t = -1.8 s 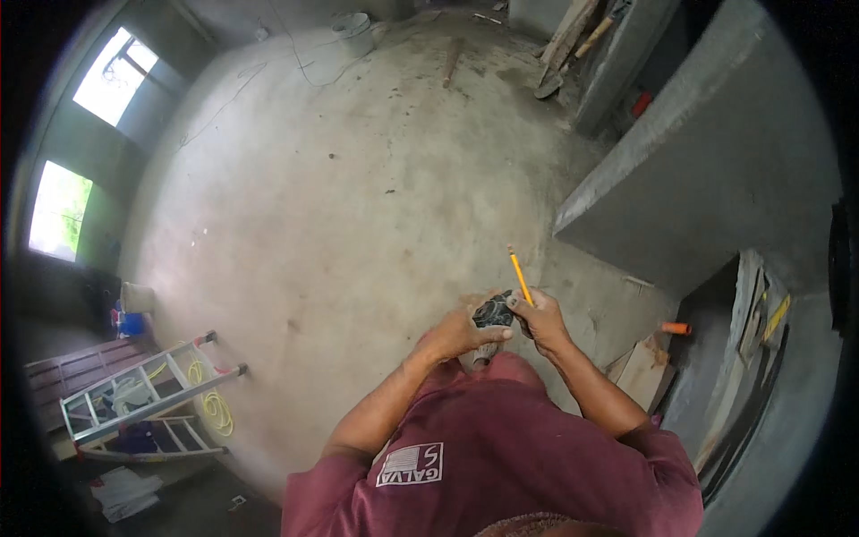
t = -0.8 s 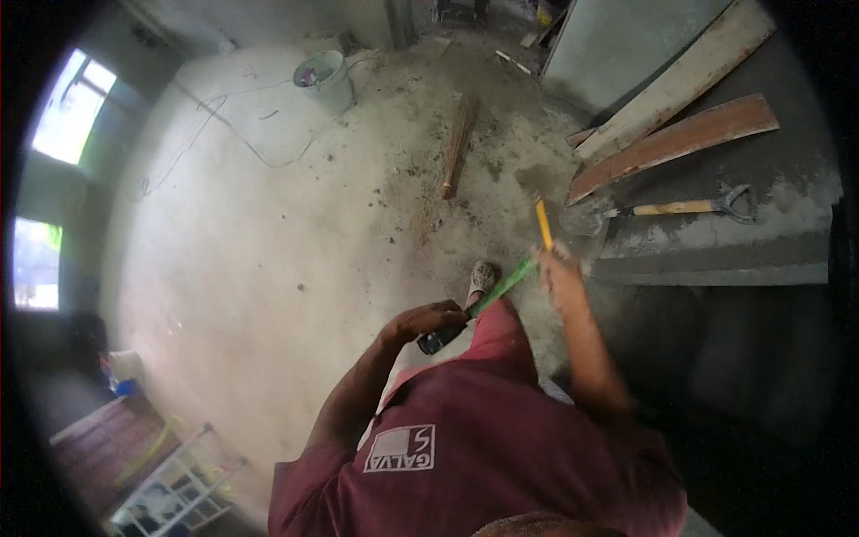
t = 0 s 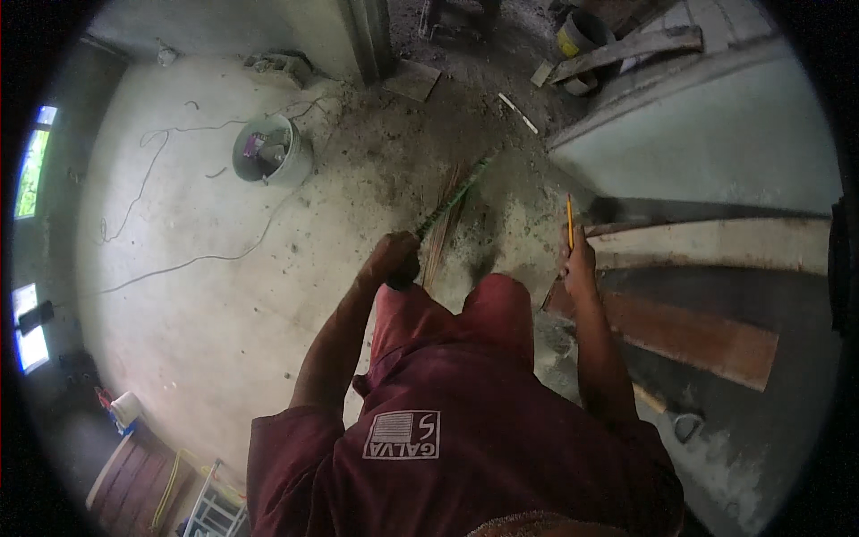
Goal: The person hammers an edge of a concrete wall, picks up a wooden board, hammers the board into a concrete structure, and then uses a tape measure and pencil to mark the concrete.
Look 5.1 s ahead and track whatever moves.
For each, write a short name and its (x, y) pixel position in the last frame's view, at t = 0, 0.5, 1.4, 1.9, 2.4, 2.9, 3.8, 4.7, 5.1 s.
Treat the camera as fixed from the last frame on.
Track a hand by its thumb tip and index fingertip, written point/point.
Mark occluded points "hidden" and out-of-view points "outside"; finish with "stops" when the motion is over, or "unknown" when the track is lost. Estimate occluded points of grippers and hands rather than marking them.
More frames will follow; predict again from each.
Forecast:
tape measure with green blade: (401, 268) (377, 162) (371, 120) (379, 113) (373, 120) (379, 111) stops
yellow pencil: (569, 223) (544, 115) (532, 119) (540, 111) (537, 106) (534, 104) (531, 101) (501, 73) (438, 54)
left hand: (420, 248)/(419, 246) (380, 145)/(380, 144) (371, 106)/(370, 109) (377, 103)/(378, 103) (373, 106)/(372, 109) (378, 99)/(375, 103) stops
right hand: (583, 227)/(567, 234) (552, 123)/(551, 131) (535, 117)/(540, 122) (538, 108)/(546, 117) (534, 102)/(545, 113) (532, 101)/(542, 111) (529, 97)/(538, 107) (505, 75)/(508, 81) (434, 59)/(437, 61)

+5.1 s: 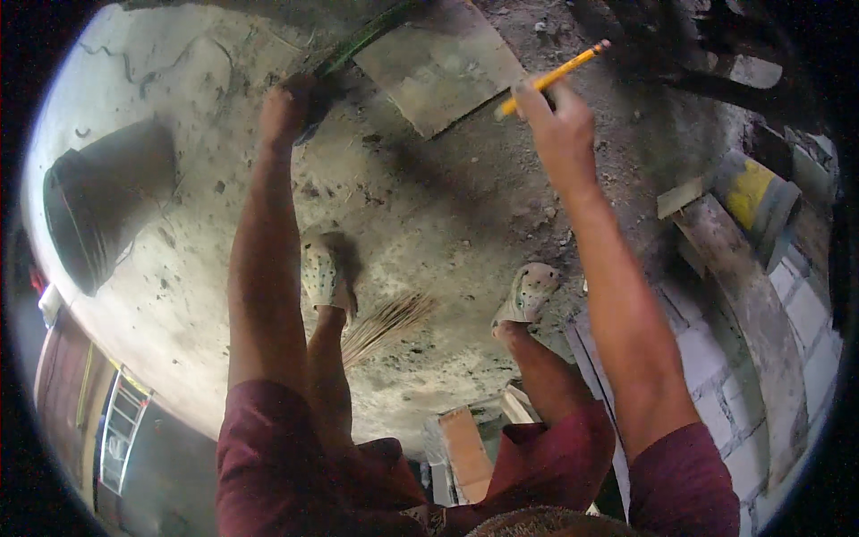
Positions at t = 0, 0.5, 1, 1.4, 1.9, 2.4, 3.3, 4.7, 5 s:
tape measure with green blade: (307, 113) (320, 108) (320, 104) (316, 109) (317, 109) (311, 190) (278, 219) (273, 224) (273, 224)
yellow pencil: (553, 78) (526, 17) (510, 0) hidden hidden hidden (511, 70) outside outside
left hand: (317, 82)/(313, 76) (318, 80)/(317, 79) (322, 88)/(320, 84) (310, 85)/(317, 82) (320, 86)/(320, 84) (307, 157)/(311, 160) (283, 201)/(266, 190) (469, 456)/(473, 408) (471, 452)/(477, 403)
right hand: (527, 90)/(530, 93) (500, 25)/(509, 30) outside outside outside outside (506, 58)/(512, 72) outside outside

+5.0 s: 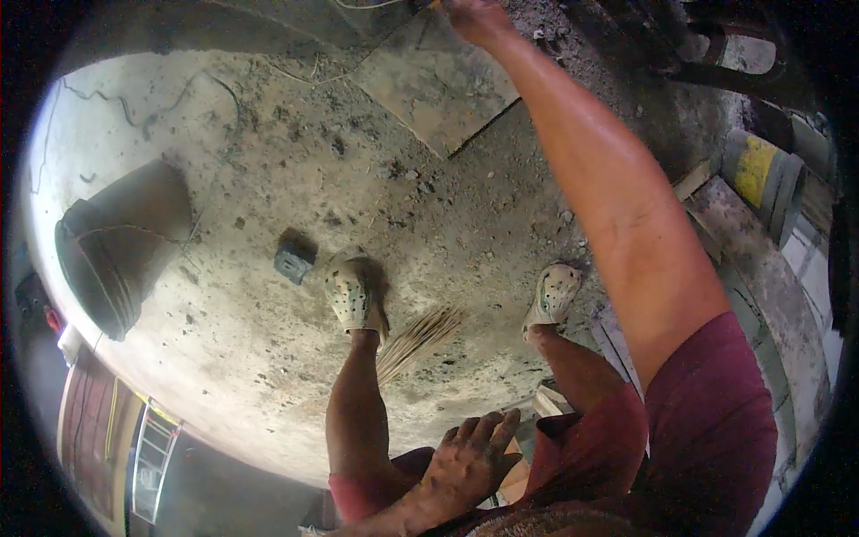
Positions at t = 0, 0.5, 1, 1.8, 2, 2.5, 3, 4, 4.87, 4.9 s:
yellow pencil: (436, 5) (495, 70) (512, 461) outside hidden hidden hidden hidden hidden hidden
cement-stained plastic stool: (732, 51) (732, 51) (732, 51) (732, 51) (732, 51) (732, 51) (732, 51) (732, 51) outside outside
left hand: (516, 456)/(515, 410) (504, 431)/(496, 392) (533, 442)/(533, 422) outside unknown
right hand: outside (485, 69)/(496, 74) (512, 455)/(524, 435) outside outside unknown

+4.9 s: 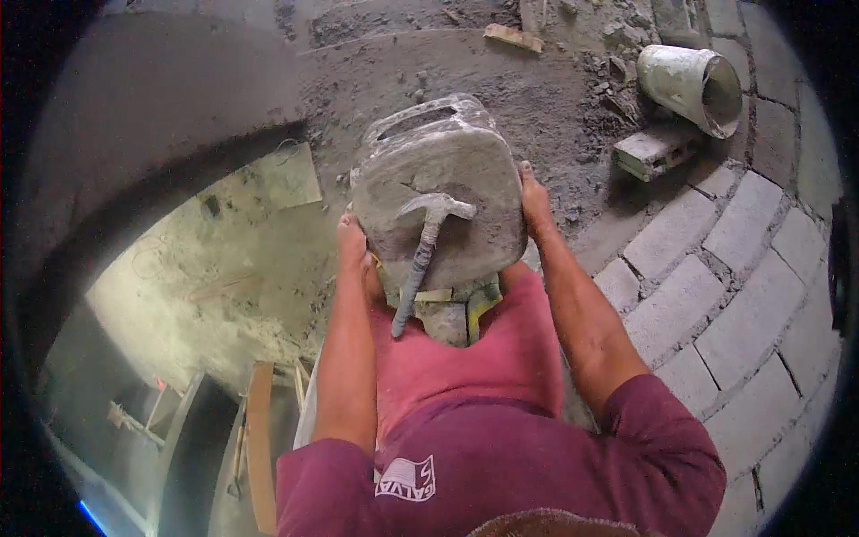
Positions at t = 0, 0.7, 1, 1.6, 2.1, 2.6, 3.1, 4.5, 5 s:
yellow pencil: hidden hidden hidden (397, 246) (591, 193) (592, 163) (599, 165) hidden hidden
cement-stained plastic stool: (438, 195) (584, 140) (577, 135) stops
claw hammer with wrapped handle: (423, 255) (596, 197) (591, 200) (609, 228) (657, 270) (658, 251) (633, 251) (362, 166) (370, 161)
left hand: (362, 209)/(367, 208) (533, 134)/(529, 134) (457, 174)/(456, 175) (410, 190)/(412, 184) (626, 160)/(627, 153) (625, 128)/(623, 119) (494, 153)/(493, 146) (295, 152)/(297, 148) (308, 175)/(310, 174)
right hand: (525, 163)/(518, 177) (671, 147)/(655, 146) (625, 175)/(632, 181) (619, 191)/(616, 199) (668, 236)/(665, 241) (665, 226)/(661, 229) (621, 227)/(620, 225) (343, 155)/(351, 167) (360, 149)/(366, 162)

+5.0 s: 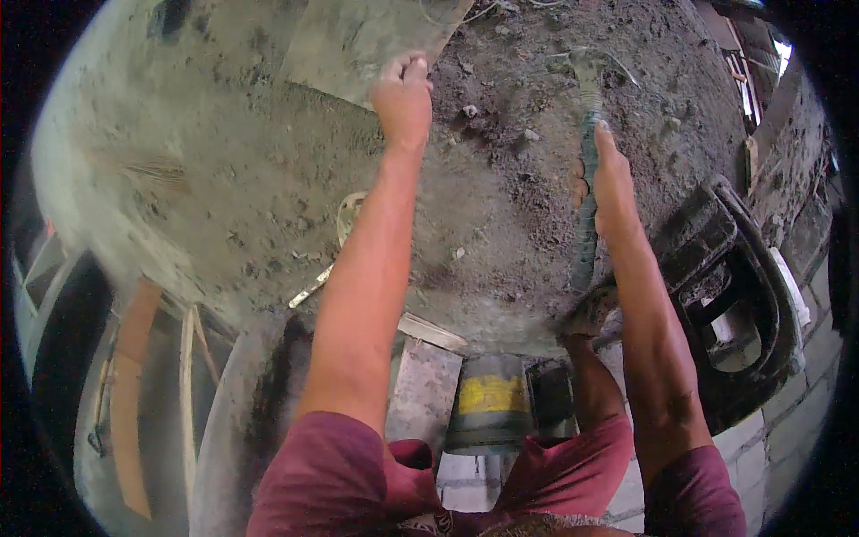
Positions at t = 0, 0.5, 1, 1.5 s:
claw hammer with wrapped handle: (589, 154) (558, 95) outside outside
left hand: (423, 56)/(425, 56) (434, 35)/(426, 28) (429, 57)/(429, 44) (434, 55)/(438, 39)
right hand: (601, 125)/(576, 147) (551, 67)/(545, 89) (413, 4)/outside outside

